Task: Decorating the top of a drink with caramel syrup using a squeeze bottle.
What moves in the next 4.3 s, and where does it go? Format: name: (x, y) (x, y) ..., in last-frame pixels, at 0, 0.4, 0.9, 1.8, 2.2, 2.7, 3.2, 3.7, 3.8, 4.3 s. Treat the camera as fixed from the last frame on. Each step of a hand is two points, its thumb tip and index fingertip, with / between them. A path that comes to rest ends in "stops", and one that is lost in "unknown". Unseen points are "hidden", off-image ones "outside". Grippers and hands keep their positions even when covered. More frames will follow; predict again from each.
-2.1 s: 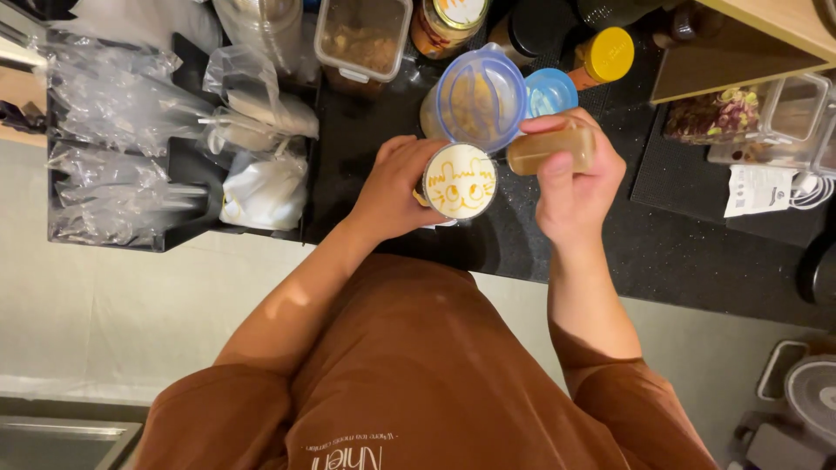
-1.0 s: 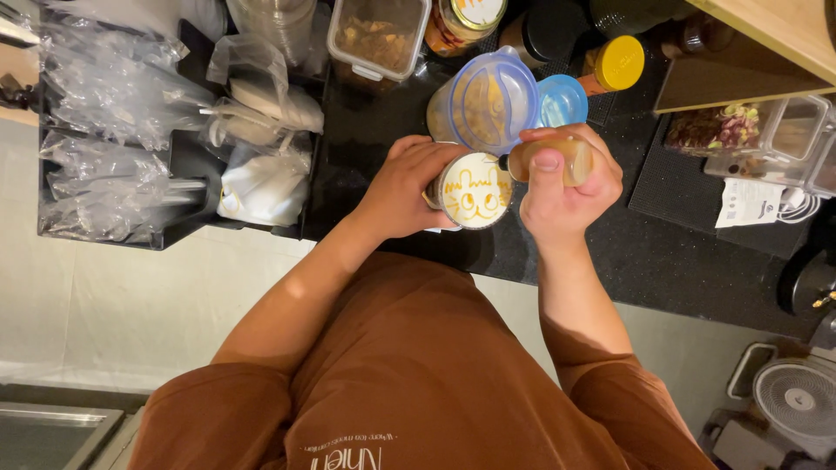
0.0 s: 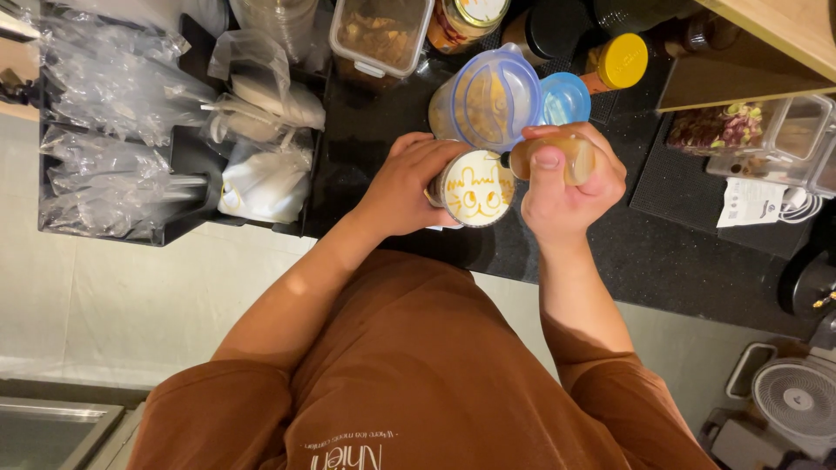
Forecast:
small caramel squeeze bottle: (551, 159) (550, 159) (549, 157) (543, 158) (542, 163) (544, 166) (546, 169) (551, 172) (553, 174) (562, 173)
right hand: (542, 141)/(535, 140) (541, 139)/(532, 141) (538, 137)/(532, 138) (533, 139)/(526, 142) (530, 144)/(523, 145) (531, 147)/(524, 152) (533, 152)/(529, 154) (537, 157)/(532, 150) (538, 158)/(535, 149) (547, 163)/(542, 144)

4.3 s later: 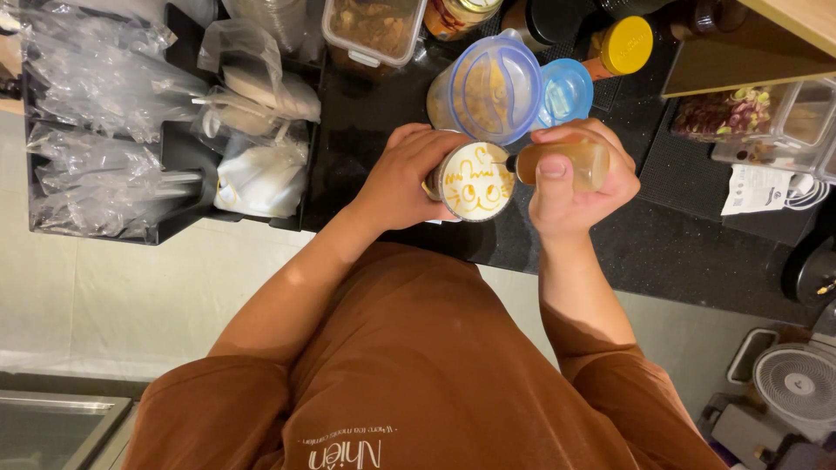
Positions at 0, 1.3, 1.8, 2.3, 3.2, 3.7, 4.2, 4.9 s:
small caramel squeeze bottle: (562, 164) (553, 149) (554, 149) (559, 147) (559, 154) (552, 160) (544, 163) (576, 148)
right hand: (546, 155)/(541, 134) (540, 130)/(534, 132) (543, 126)/(536, 128) (549, 126)/(541, 128) (545, 131)/(539, 130) (536, 136)/(533, 135) (525, 143)/(525, 143) (595, 140)/(567, 128)

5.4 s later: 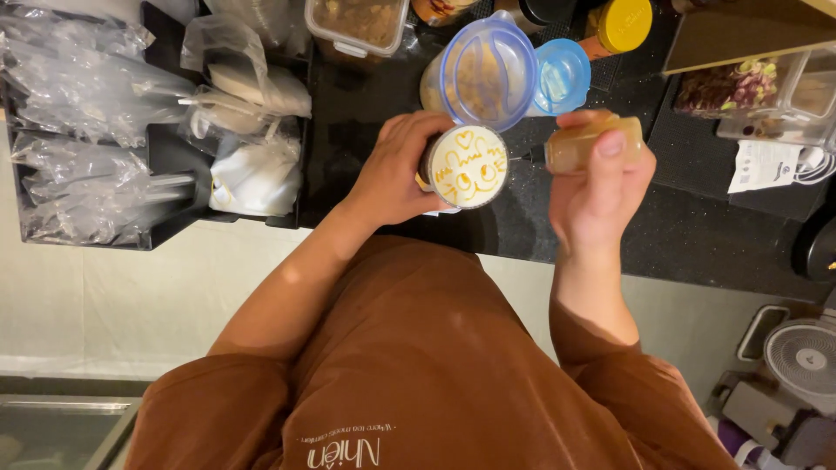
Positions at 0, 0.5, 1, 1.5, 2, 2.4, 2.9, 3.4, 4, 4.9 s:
small caramel squeeze bottle: (592, 146) (576, 179) (552, 187) (549, 189) (547, 189) (546, 189) (545, 189) (549, 188) (552, 187) (560, 182)
right hand: (621, 141)/(587, 122) (577, 179)/(559, 155) (545, 191)/(535, 162) (545, 190)/(532, 167) (538, 186)/(530, 171) (537, 184)/(527, 167) (535, 184)/(526, 167) (541, 180)/(532, 165) (543, 183)/(533, 167) (560, 179)/(544, 160)

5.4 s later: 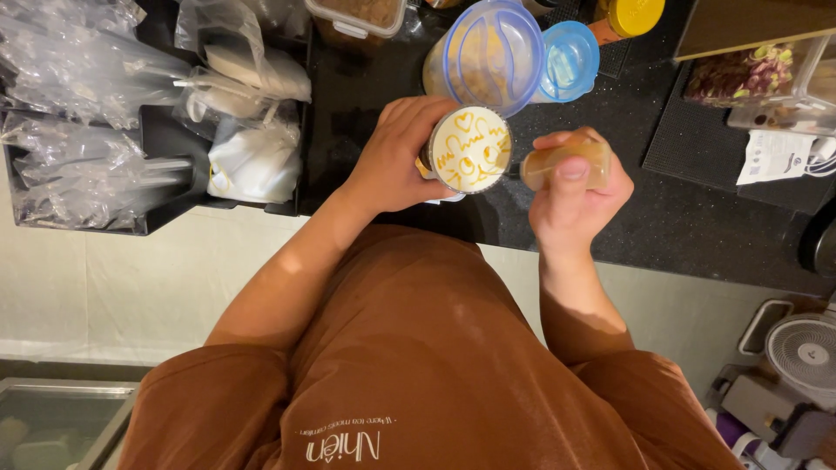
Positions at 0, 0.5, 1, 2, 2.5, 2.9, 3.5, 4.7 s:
glass of foam-topped drink: (468, 150) (467, 150) (467, 150) (466, 149) (463, 142) (470, 142) (784, 4) outside
small caramel squeeze bottle: (566, 167) (560, 171) (560, 171) (601, 135) (558, 150) (505, 193) (538, 177) (582, 140)
left hand: (456, 191)/(456, 108) (457, 190)/(456, 108) (456, 191)/(455, 108) (453, 192)/(454, 108) (468, 184)/(453, 101) (463, 180)/(466, 96) (722, 86)/outside outside
right hand: (575, 166)/(556, 141) (559, 167)/(542, 151) (558, 165)/(542, 150) (661, 120)/(591, 126) (580, 138)/(550, 139) (522, 176)/(500, 190) (558, 169)/(538, 176) (601, 148)/(580, 133)

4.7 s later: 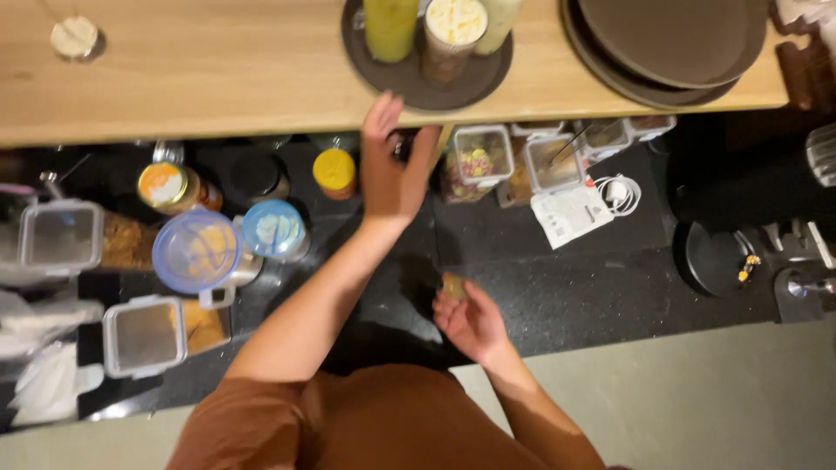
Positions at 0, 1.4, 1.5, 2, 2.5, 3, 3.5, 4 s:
small caramel squeeze bottle: (452, 286) outside outside outside outside outside outside outside
left hand: (427, 137)/(388, 106) outside outside outside outside outside outside (183, 451)/(174, 443)
right hand: (469, 283)/(448, 281) (218, 431)/(200, 430) (219, 433)/(202, 435) outside/(194, 464) outside (179, 468)/(176, 467) (147, 463)/(143, 463) (181, 437)/(180, 432)

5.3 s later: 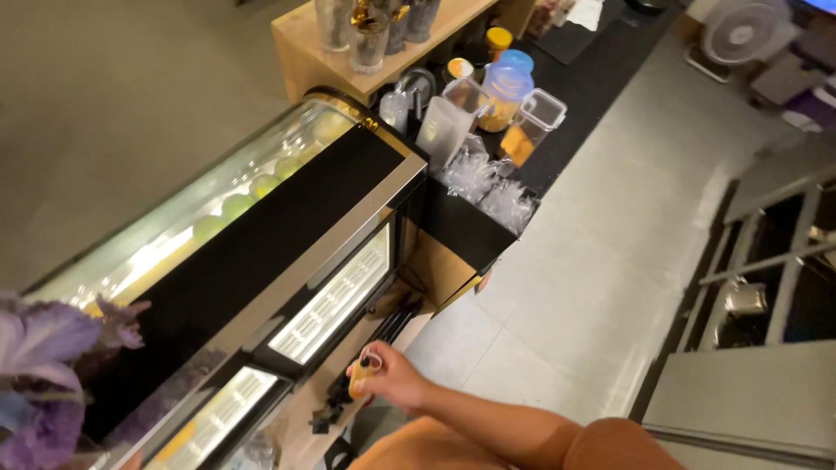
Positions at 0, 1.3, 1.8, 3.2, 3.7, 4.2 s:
small caramel squeeze bottle: (361, 376) (306, 272) hidden hidden hidden hidden
black-framed sliding glass door of display fridge: (216, 420) (216, 420) (216, 420) (261, 308) (209, 391) hidden
left hand: (231, 418)/(200, 411) (302, 460)/(293, 453) (290, 427)/(283, 419) unknown
right hand: (357, 386)/(361, 363) (261, 285)/(265, 275) (230, 301)/(231, 298) (418, 203)/(427, 201) (355, 271)/(356, 267) (581, 418)/(595, 423)

